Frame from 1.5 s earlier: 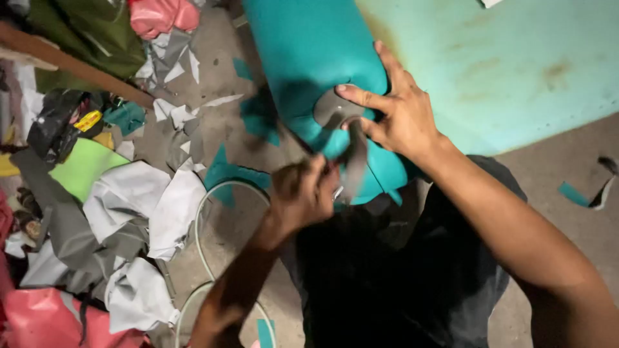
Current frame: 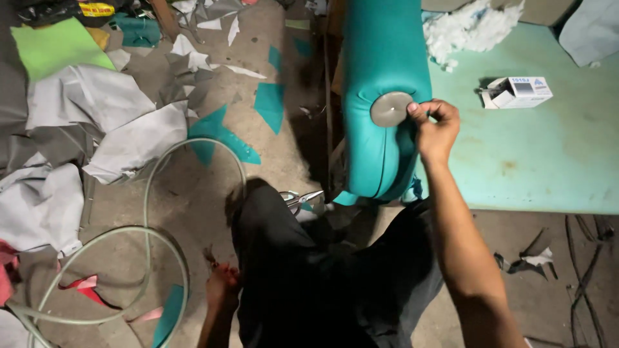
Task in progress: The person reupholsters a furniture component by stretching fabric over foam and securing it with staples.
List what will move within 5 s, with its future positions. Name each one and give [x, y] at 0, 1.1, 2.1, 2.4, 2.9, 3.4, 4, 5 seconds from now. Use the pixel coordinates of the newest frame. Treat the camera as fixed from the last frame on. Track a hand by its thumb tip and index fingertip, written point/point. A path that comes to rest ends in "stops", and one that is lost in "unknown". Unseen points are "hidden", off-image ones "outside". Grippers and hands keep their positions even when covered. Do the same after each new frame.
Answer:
round grey disc: [392, 108] [399, 105] [403, 103] [407, 95] [407, 96] [390, 104] [392, 118] [455, 78]
claw hammer with red and black handle: hidden [261, 227] [383, 125] [380, 124] [367, 124] [369, 123] [358, 135] [393, 121]
left hand: [240, 273]/[234, 278] [277, 234]/[274, 234] [398, 120]/[385, 120] [393, 116]/[385, 127] [382, 120]/[372, 133] [384, 119]/[376, 129] [365, 138]/[364, 139] [409, 122]/[398, 130]
right hand: [411, 106]/[420, 113] [385, 114]/[420, 92] [407, 109]/[412, 96] [414, 103]/[409, 85] [407, 96]/[404, 84] [387, 114]/[392, 91] [398, 115]/[401, 106] [455, 87]/[451, 74]

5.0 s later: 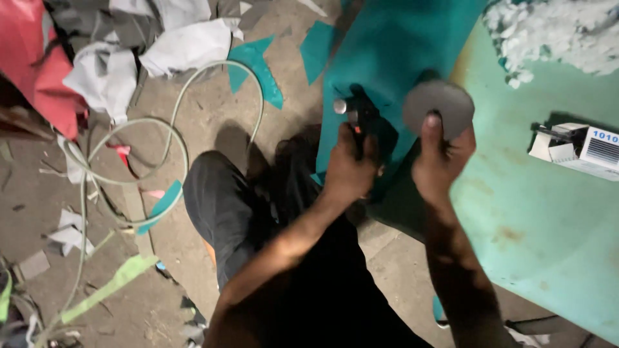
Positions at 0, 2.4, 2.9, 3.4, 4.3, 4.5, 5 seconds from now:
round grey disc: [438, 109] hidden hidden [319, 166] hidden hidden [294, 149]
claw hammer with red and black handle: [356, 128] outside [156, 288] [182, 249] hidden hidden outside
pneumatic staple gun: hidden hidden hidden hidden [281, 219] [264, 212] [260, 202]
left hand: [370, 138]/[362, 140] outside [188, 279]/[187, 285] [205, 247]/[202, 254] [251, 178]/[251, 175] [186, 205]/[194, 213] outside

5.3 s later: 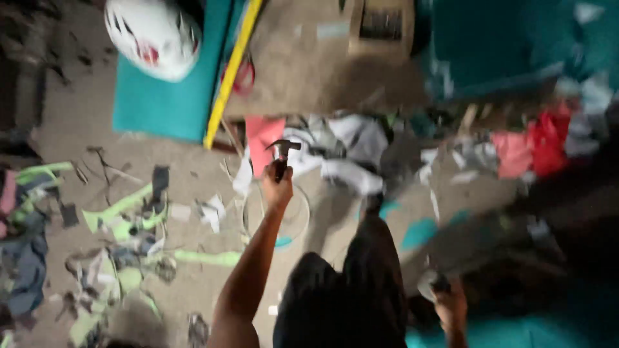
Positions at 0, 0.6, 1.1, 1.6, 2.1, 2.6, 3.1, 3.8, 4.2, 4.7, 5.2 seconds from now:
round grey disc: [431, 284] [414, 268] [294, 288] [362, 248] [368, 259] [332, 263] [317, 286] [307, 337] [402, 196] [401, 107] [429, 57]
claw hammer with red and black handle: [280, 164] [282, 78] [312, 66] stops
pneumatic staple gun: [329, 281] [329, 281] [329, 281] [329, 281] [329, 281] [329, 281] [331, 272] [339, 248] [296, 80] [270, 50] [277, 70]
small teal vinyl scrap with pale backing: [419, 233] [419, 233] [419, 233] [419, 233] [420, 220] [346, 258] [325, 272] [320, 309] [394, 161] [352, 74] [356, 71]
pale coiled air hose: [290, 213] [290, 213] [290, 213] [290, 213] [290, 213] [290, 213] [362, 181] [309, 192] [294, 181] [270, 164] [270, 164]
left hand: [289, 177]/[280, 170] [271, 111]/[264, 89] [365, 156]/[369, 155] [388, 198]/[391, 198] [410, 215]/[414, 214] [355, 251]/[348, 250] [328, 267]/[332, 269] [314, 243]/[325, 234] [297, 117]/[296, 95] [274, 78]/[273, 69] [303, 80]/[290, 77]
right hand: [442, 296]/[450, 281] [406, 270]/[422, 276] [318, 301]/[295, 287] [369, 255]/[362, 250] [370, 274]/[368, 264] [344, 272]/[339, 269] [320, 286]/[319, 281] [329, 326]/[322, 317] [393, 169]/[390, 181] [381, 80]/[397, 81] [413, 22]/[429, 37]

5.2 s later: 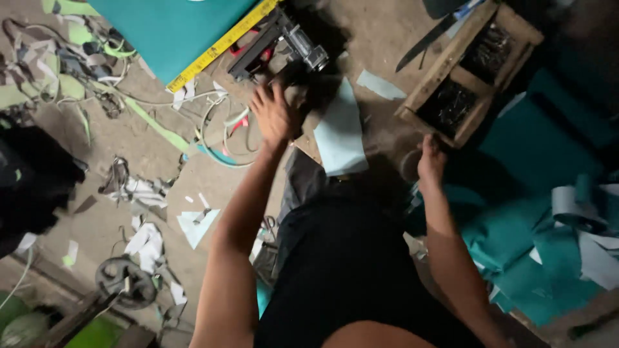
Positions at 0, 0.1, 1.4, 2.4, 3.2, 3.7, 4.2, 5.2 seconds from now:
round grey disc: [411, 164] [378, 157] [339, 128] [340, 131] [339, 128] [337, 129] [357, 148] [298, 189]
pneumatic staple gun: [279, 50] [279, 50] [279, 50] [279, 50] [281, 149] [327, 166] [305, 106] hidden
small teal vinyl scrap with pale backing: [341, 133] [341, 133] [339, 113] [343, 110] [345, 111] [344, 112] [354, 156] [354, 156]
pale coiled air hose: [224, 130] [224, 130] [224, 130] [224, 130] [227, 125] [241, 132] [229, 163] [245, 131]
left hand: [292, 98]/[282, 86] [319, 132]/[313, 122] [324, 162]/[332, 155] [330, 131]/[334, 121] [295, 170]/[288, 150] [328, 188]/[326, 178] [314, 109]/[297, 93] [233, 257]/[238, 257]
right hand: [426, 129]/[433, 143] [387, 140]/[390, 139] [343, 132]/[334, 129] [341, 138]/[346, 133] [337, 138]/[344, 135] [333, 138]/[342, 133] [359, 141]/[355, 136] [294, 193]/[296, 183]

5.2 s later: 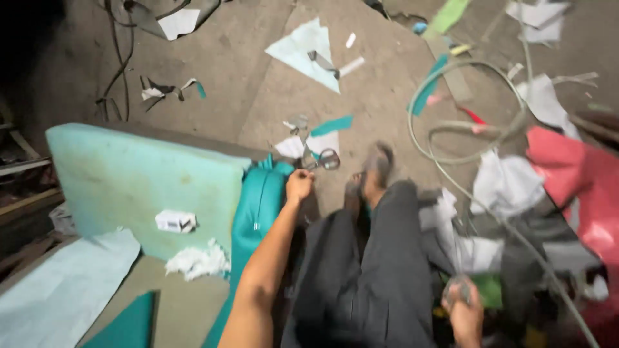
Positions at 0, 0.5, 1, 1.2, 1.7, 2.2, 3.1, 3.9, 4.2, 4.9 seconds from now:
round grey disc: [458, 292] [440, 238] [420, 181] [430, 219] [463, 342] outside outside hidden hidden hidden
large triangular teal vinyl scrap with pale backing: [308, 53] [301, 67] [307, 40] [378, 123] outside outside outside outside outside outside
pale coiled air hose: [466, 114] [466, 114] [466, 114] [466, 114] [466, 114] [466, 114] [466, 114] [466, 114] [466, 114] outside
left hand: [312, 174]/[311, 176] [296, 79]/[292, 97] [313, 96]/[301, 84] [365, 167]/[362, 167] outside/[393, 307] outside outside outside outside outside
right hand: [455, 290]/[460, 280] [350, 126]/[353, 118] [407, 169]/[409, 159] [411, 137]/[399, 131] [395, 339]/[411, 314] outside outside outside outside outside

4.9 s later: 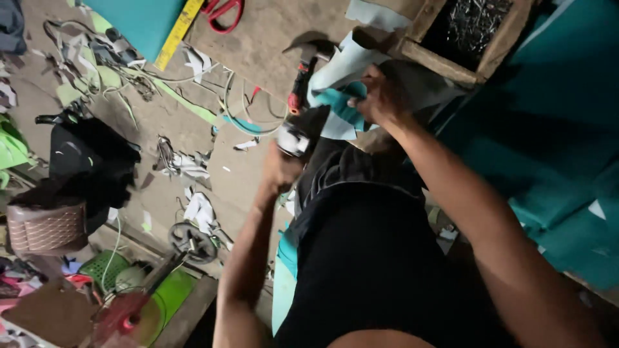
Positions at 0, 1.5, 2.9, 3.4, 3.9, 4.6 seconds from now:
round grey disc: hidden hidden [350, 101] [370, 101] [356, 115] [345, 122]
pneumatic staple gun: [302, 130] [261, 34] [255, 72] stops
large triangular teal vinyl scrap with pale backing: [356, 85] [349, 104] [333, 103] [330, 110] [337, 112] [335, 119]
left hand: [306, 148]/[302, 133] [316, 65]/[289, 37] [345, 131]/[350, 146] [277, 150]/[277, 153] [349, 126]/[332, 132] [351, 143]/[354, 149]
right hand: [353, 99]/[356, 94] [376, 123]/[348, 105] [346, 115]/[355, 82] [376, 99]/[377, 88] [356, 125]/[362, 96] [341, 132]/[350, 99]

